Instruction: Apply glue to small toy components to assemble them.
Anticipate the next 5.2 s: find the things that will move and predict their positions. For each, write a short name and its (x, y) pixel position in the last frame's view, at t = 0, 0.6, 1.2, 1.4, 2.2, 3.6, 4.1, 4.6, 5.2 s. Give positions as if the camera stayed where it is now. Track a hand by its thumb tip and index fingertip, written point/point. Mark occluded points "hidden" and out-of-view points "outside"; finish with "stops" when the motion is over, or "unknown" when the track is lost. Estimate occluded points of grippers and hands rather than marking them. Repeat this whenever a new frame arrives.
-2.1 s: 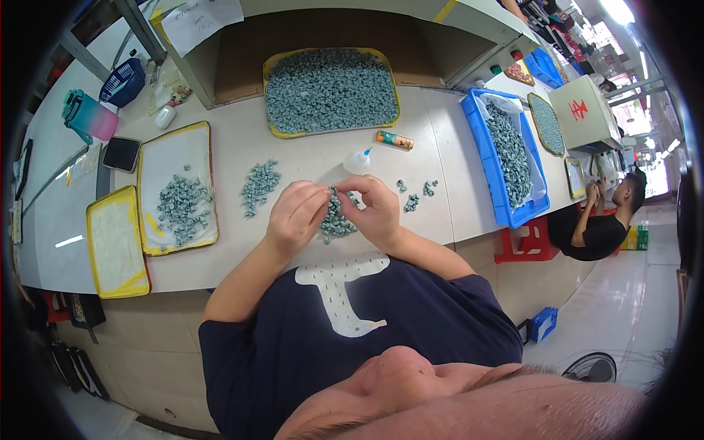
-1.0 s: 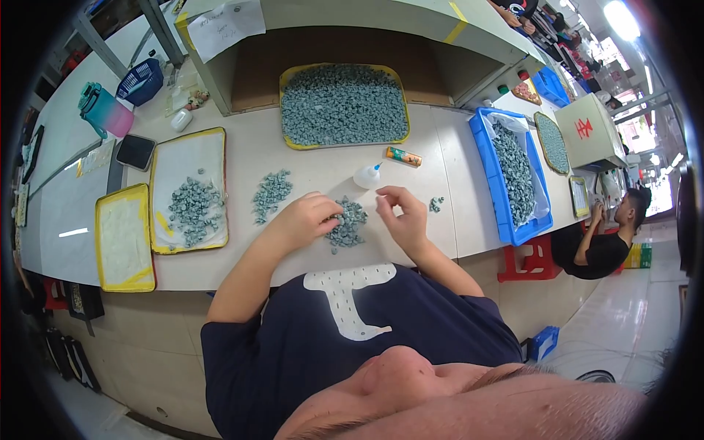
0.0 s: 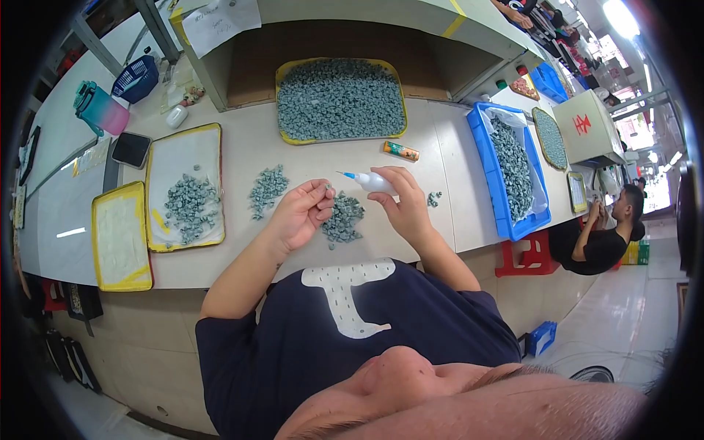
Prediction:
right hand: (370, 195)/(375, 170) (374, 192)/(371, 173) (376, 191)/(369, 174) (378, 190)/(372, 174) (403, 179)/(404, 167) (346, 199)/(344, 187) (343, 194)/(340, 184) (333, 195)/(334, 188) (336, 195)/(338, 186)

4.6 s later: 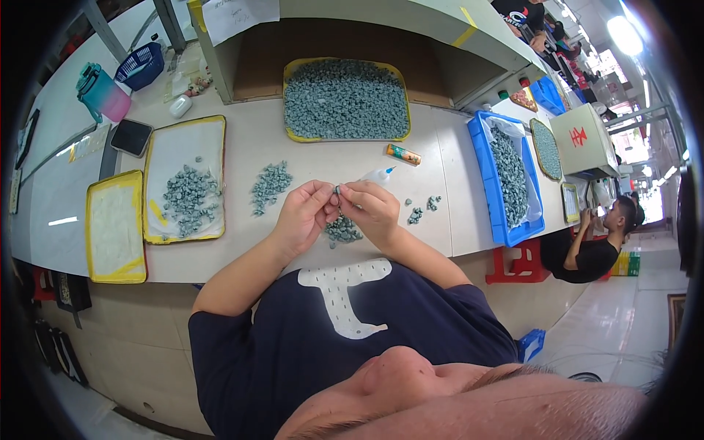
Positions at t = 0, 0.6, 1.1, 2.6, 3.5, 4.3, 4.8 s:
small grey-green toy piece: (337, 190) (341, 193) (341, 193) (344, 195) (341, 193) (349, 197) hidden
left hand: (325, 186)/(330, 192) (334, 195)/(334, 188) (334, 200)/(336, 191) (336, 202)/(340, 194) (334, 200)/(333, 192) (340, 203)/(341, 196) (302, 184)/(302, 175)
right hand: (341, 195)/(343, 188) (344, 194)/(347, 186) (344, 198)/(346, 192) (351, 203)/(346, 190) (349, 200)/(346, 186) (355, 204)/(352, 191) (380, 194)/(390, 186)

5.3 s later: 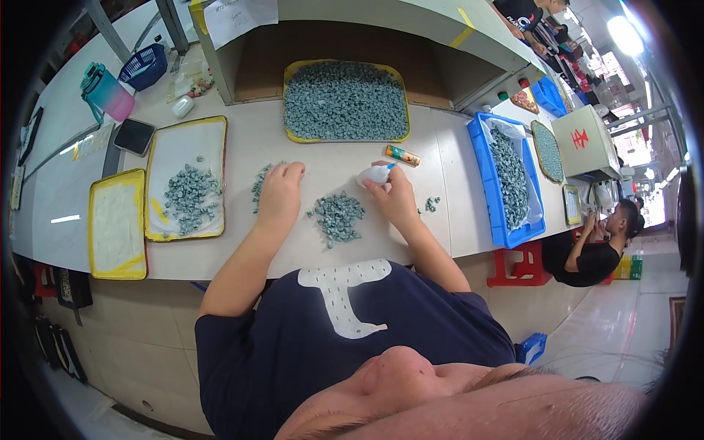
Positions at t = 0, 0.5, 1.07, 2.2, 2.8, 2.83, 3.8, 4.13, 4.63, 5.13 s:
white glue bottle with blue nozzle: (376, 174) (378, 184) (369, 184) (371, 181) (371, 186) stops
small grey-green toy piece: hidden (328, 182) (325, 181) hidden (332, 185) (333, 186) (345, 190) (349, 192) stops
left hand: (300, 177)/(301, 173) (323, 182)/(331, 176) (317, 178)/(323, 178) unknown
right hand: (365, 184)/(377, 168) (371, 197)/(380, 173) (376, 194)/(374, 174) (378, 190)/(376, 171) (367, 195)/(376, 171) (365, 196)/(375, 173) (431, 190)/(431, 187) (430, 190)/(429, 189) (424, 192)/(423, 193) (419, 202)/(420, 204)

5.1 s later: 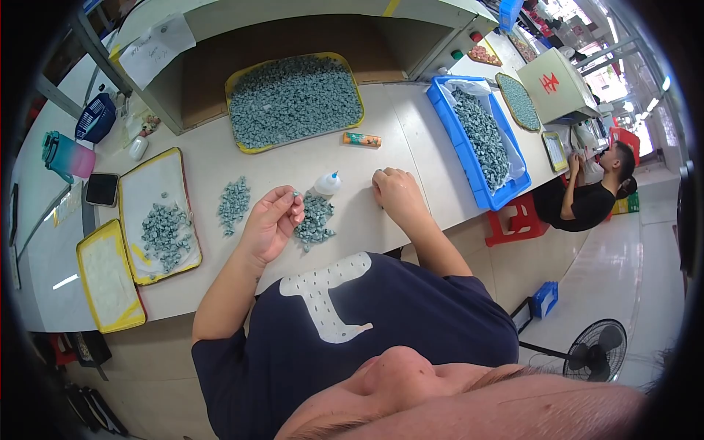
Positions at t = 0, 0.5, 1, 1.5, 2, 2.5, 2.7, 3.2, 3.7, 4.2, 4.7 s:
small grey-green toy piece: (296, 192) (297, 197) (296, 202) (287, 203) (285, 201) (286, 205) (287, 203) (284, 205) stops
tiny grey-green toy component: hidden (356, 182) (304, 189) (291, 199) (287, 201) (288, 205) (288, 203) (285, 204) stops
left hand: (287, 195)/(294, 191) (289, 199)/(294, 194) (286, 203)/(293, 198) (277, 205)/(283, 199) (276, 205)/(281, 199) (279, 211)/(283, 204) (281, 212)/(282, 204) (279, 214)/(276, 210) (274, 208)/(276, 202) (269, 202)/(274, 200) (271, 203)/(279, 206)
right hand: (379, 185)/(381, 187) (357, 178)/(365, 174) (308, 196)/(309, 187) (301, 205)/(294, 194) (298, 205)/(290, 198) (294, 209)/(292, 207) (293, 211)/(295, 208) (293, 210)/(286, 201) stops

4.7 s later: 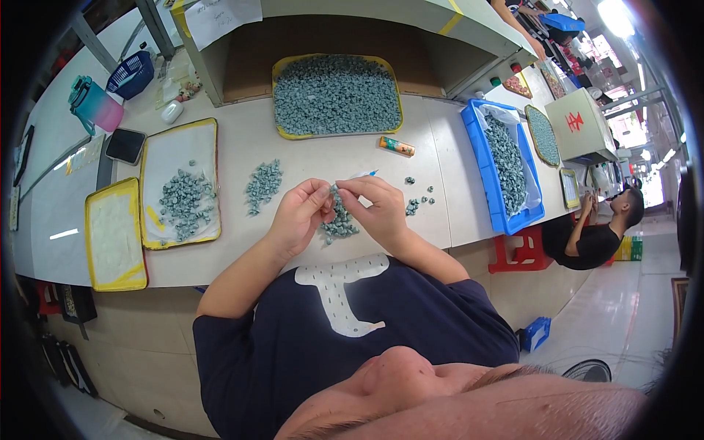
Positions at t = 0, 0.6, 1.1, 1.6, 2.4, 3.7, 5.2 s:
small grey-green toy piece: (333, 189) (333, 189) (332, 189) (343, 194) (352, 198) (343, 197) (323, 157)
left hand: (323, 186)/(329, 191) (320, 185)/(325, 194) (319, 189)/(324, 193) (313, 193)/(314, 195) (294, 182)/(306, 197) (317, 201)/(318, 193) (308, 184)/(304, 175)
right hand: (342, 194)/(340, 183) (340, 194)/(338, 183) (338, 193)/(334, 180) (328, 203)/(324, 191) (338, 204)/(336, 193) (335, 201)/(330, 193) (409, 208)/(407, 203)

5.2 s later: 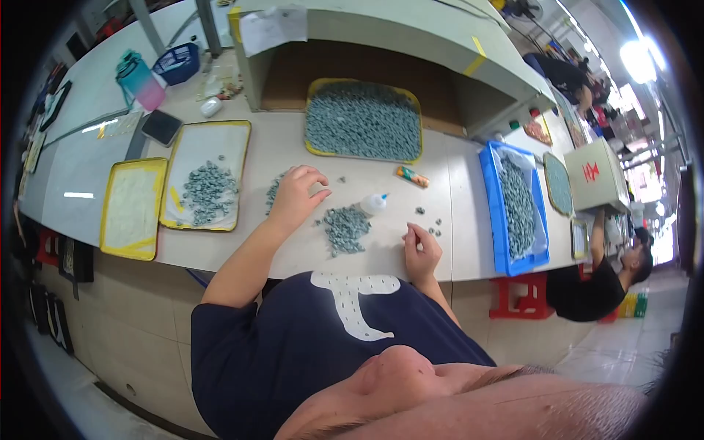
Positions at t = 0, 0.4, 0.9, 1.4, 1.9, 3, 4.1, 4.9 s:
small beige wiping pad: hidden hidden hidden hidden hidden (171, 45) (471, 290) (480, 300)
left hand: (324, 191)/(322, 183) (194, 93)/(194, 88) (172, 56)/(169, 54) (170, 56)/(166, 55) (180, 53)/(178, 49) (177, 35)/(181, 33) (459, 278)/(475, 278) (466, 298)/(480, 295)
right hand: (411, 231)/(410, 226) (405, 234)/(404, 228) (393, 219)/(392, 215) (383, 212)/(383, 208) (381, 203)/(380, 199) (406, 219)/(406, 214) (426, 281)/(427, 278) (442, 289)/(444, 290)

